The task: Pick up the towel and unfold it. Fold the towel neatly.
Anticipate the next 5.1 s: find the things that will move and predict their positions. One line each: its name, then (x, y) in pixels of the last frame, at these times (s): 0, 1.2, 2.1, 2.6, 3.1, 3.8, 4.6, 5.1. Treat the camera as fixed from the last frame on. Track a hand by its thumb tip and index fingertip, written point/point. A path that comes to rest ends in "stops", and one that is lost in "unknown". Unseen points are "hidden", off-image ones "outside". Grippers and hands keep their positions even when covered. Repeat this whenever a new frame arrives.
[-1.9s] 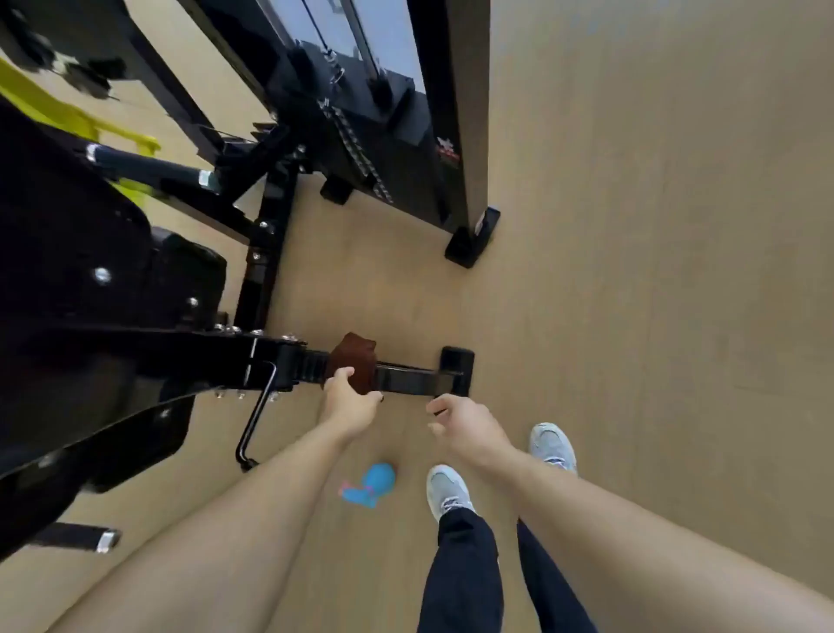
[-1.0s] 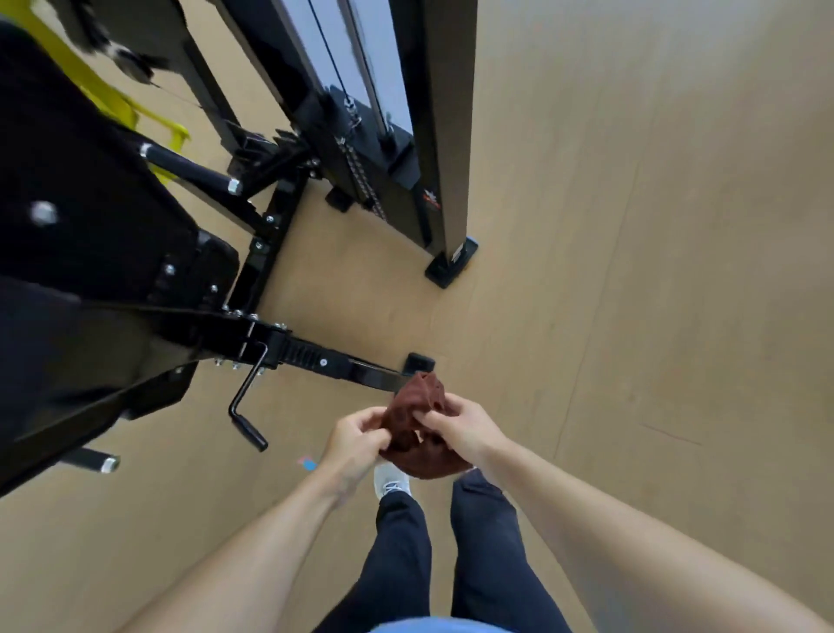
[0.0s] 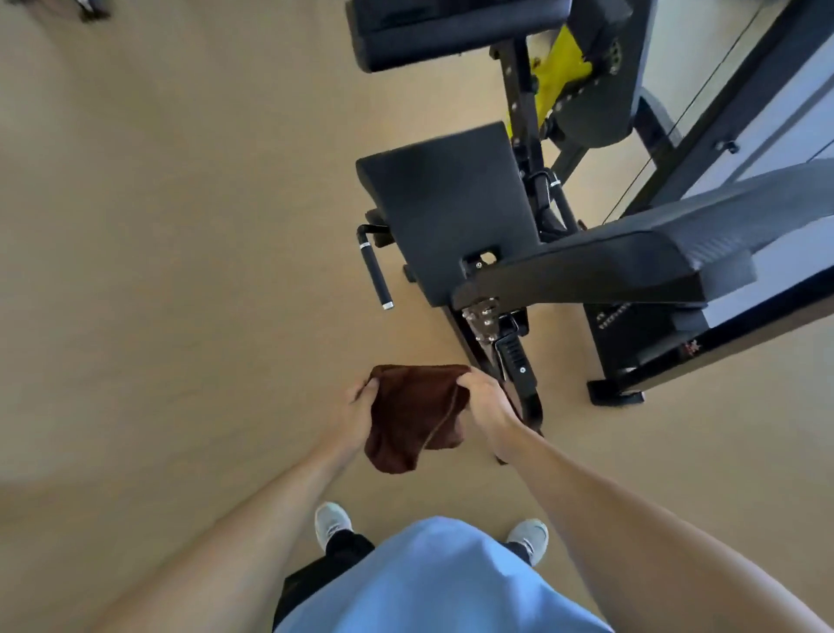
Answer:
brown towel: (416, 412) (362, 261) (413, 185) (415, 212) (436, 173) (443, 176) (436, 168) (392, 199)
left hand: (376, 379)/(384, 384) (364, 253)/(357, 248) (410, 198)/(409, 187) (423, 161)/(425, 174) (410, 117)/(417, 129) (422, 110)/(428, 114) (411, 108)/(400, 90) (437, 158)/(446, 155)
right hand: (461, 383)/(442, 381) (379, 252)/(368, 251) (424, 194)/(415, 188) (481, 190)/(458, 198) (526, 190)/(508, 198) (557, 180)/(537, 175) (565, 176)/(551, 183) (437, 167)/(432, 163)

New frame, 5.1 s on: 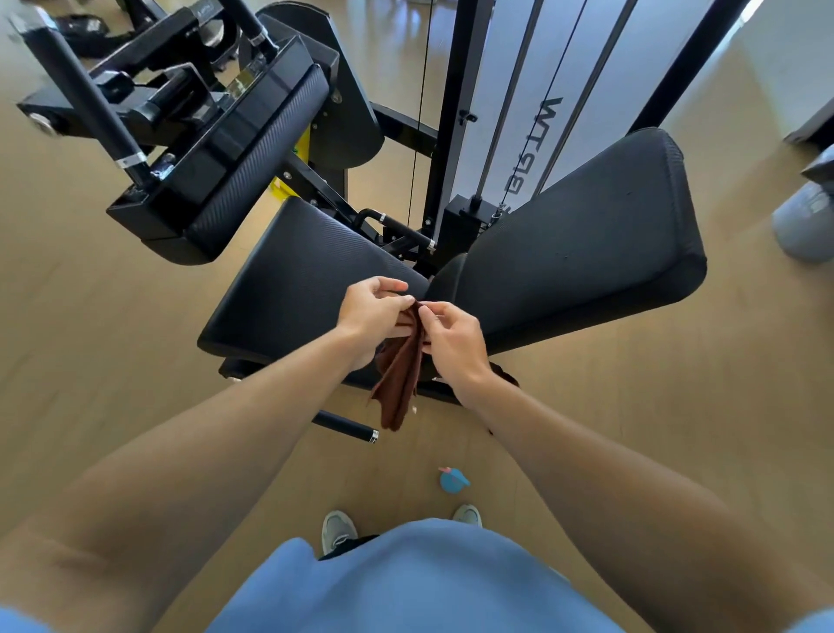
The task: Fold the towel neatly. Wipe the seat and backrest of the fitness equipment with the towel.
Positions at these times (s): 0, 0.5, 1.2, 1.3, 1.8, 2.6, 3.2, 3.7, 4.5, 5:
brown towel: (399, 367) (417, 350) (413, 344) (413, 342) (496, 290) (517, 259) (501, 232) (529, 223) (571, 215) (500, 300)
left hand: (407, 298)/(405, 287) (385, 285)/(401, 267) (407, 312)/(415, 299) (412, 309)/(417, 311) (477, 230)/(480, 235) (515, 244)/(495, 256) (515, 215)/(510, 222) (541, 158)/(536, 150) (518, 215)/(520, 215) (468, 261)/(472, 256)
right hand: (420, 307)/(412, 307) (439, 316)/(426, 312) (481, 313)/(464, 314) (486, 311)/(469, 312) (557, 246)/(542, 243) (529, 296)/(526, 301) (506, 244)/(534, 214) (540, 204)/(546, 198) (539, 224)/(550, 195) (475, 324)/(470, 304)

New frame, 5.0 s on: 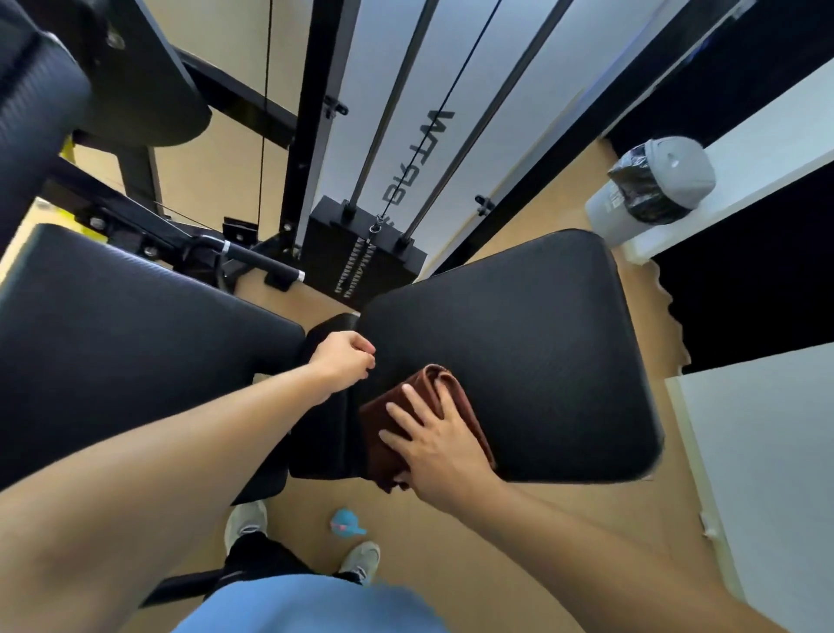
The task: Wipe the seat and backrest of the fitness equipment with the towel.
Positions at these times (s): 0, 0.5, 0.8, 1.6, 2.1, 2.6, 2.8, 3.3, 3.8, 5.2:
brown towel: (420, 424) (506, 282) (409, 395) (503, 396) (492, 403) (415, 298) (366, 386) (350, 322) (324, 325) (337, 356)
left hand: (370, 360)/(374, 354) (388, 361)/(401, 345) (337, 395)/(350, 386) (429, 338)/(430, 317) (417, 375)/(415, 342) (355, 427)/(351, 409) (321, 458)/(319, 439) (275, 425)/(280, 417) (256, 410)/(264, 404) (306, 393)/(316, 376)
right hand: (394, 468)/(380, 428) (459, 318)/(457, 291) (394, 427)/(378, 408) (505, 436)/(482, 421) (480, 469)/(460, 438) (402, 336)/(387, 312) (366, 426)/(346, 410) (335, 368)/(332, 352) (312, 357)/(311, 345) (343, 386)/(338, 379)

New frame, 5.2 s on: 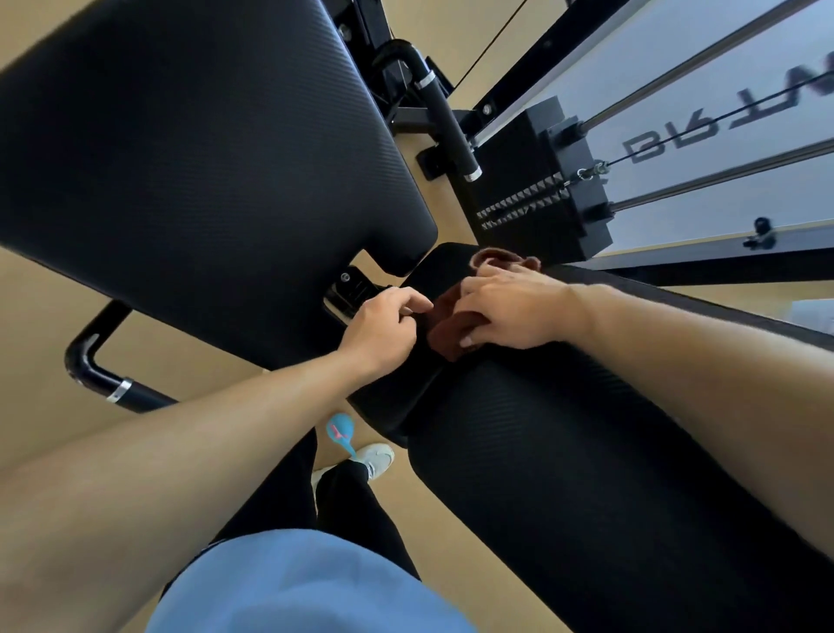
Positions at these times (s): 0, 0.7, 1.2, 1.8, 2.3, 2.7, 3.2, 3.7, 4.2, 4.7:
brown towel: (474, 303) (441, 355) (485, 302) outside (429, 437) (357, 373) (438, 497) (543, 578) outside outside
left hand: (408, 317)/(431, 306) (375, 332)/(402, 321) (350, 353)/(374, 341) (367, 475)/(398, 462) (341, 499)/(352, 482) (284, 536)/(295, 512) (313, 513)/(338, 476) (386, 542)/(398, 500) outside outside
right hand: (458, 344)/(453, 329) (416, 397)/(428, 372) (461, 345)/(464, 319) outside (438, 478)/(384, 450) (358, 415)/(331, 394) (476, 546)/(443, 514) outside/(508, 591) outside outside

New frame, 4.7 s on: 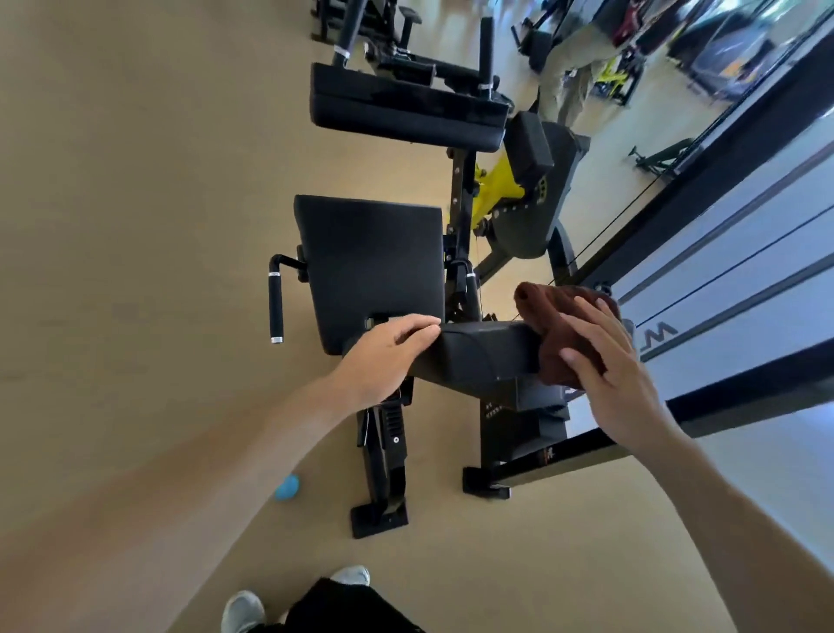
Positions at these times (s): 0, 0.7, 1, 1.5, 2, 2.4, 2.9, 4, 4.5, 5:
brown towel: (563, 329) (614, 330) (626, 327) (608, 354) (501, 316) (457, 324) (440, 329) (425, 329) (431, 314) (417, 308)
left hand: (433, 327)/(445, 323) (590, 281)/(566, 285) (620, 291)/(574, 300) (603, 310)/(567, 332) (498, 315)/(480, 320) (463, 322)/(452, 332) (460, 323)/(440, 327) (454, 321)/(421, 330) (408, 321)/(390, 331) (369, 308)/(361, 318)
right hand: (566, 346)/(558, 314) (620, 336)/(603, 308) (651, 313)/(632, 297) (603, 312)/(585, 323) (507, 311)/(495, 316) (464, 320)/(457, 318) (443, 324)/(437, 328) (423, 321)/(419, 331) (433, 305)/(428, 317) (423, 307)/(397, 315)

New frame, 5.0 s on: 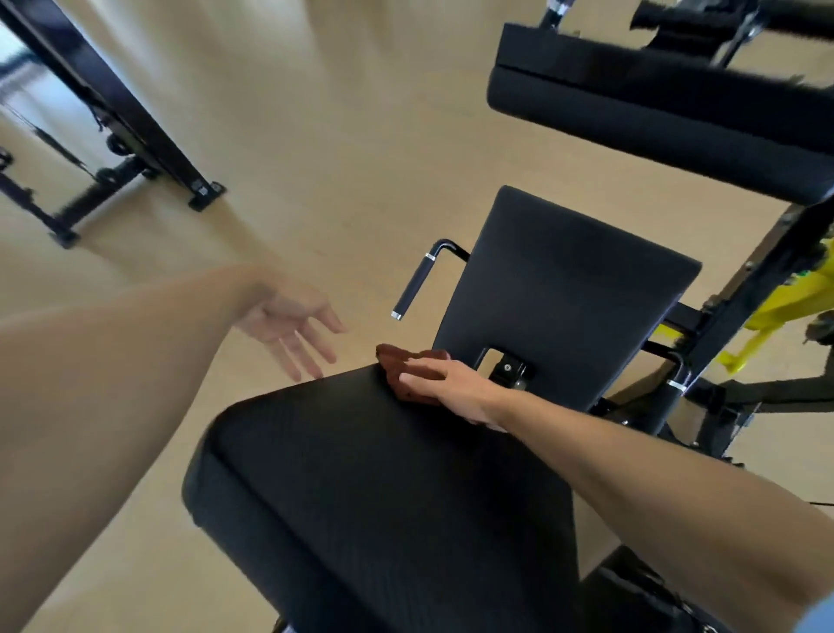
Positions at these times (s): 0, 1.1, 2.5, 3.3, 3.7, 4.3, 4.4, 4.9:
brown towel: (407, 371) (182, 420) (398, 365) (366, 388) (181, 427) outside outside outside
left hand: (339, 335)/(337, 340) (288, 306)/(314, 314) (331, 352)/(350, 356) (333, 369)/(339, 372) (312, 278)/(334, 294) (474, 485)/(495, 484) (553, 563)/(546, 555) (623, 581)/(579, 549)
right hand: (393, 374)/(393, 362) (148, 490)/(193, 469) (389, 380)/(401, 377) (356, 390)/(371, 389) (187, 402)/(206, 420) outside outside outside/(576, 600)

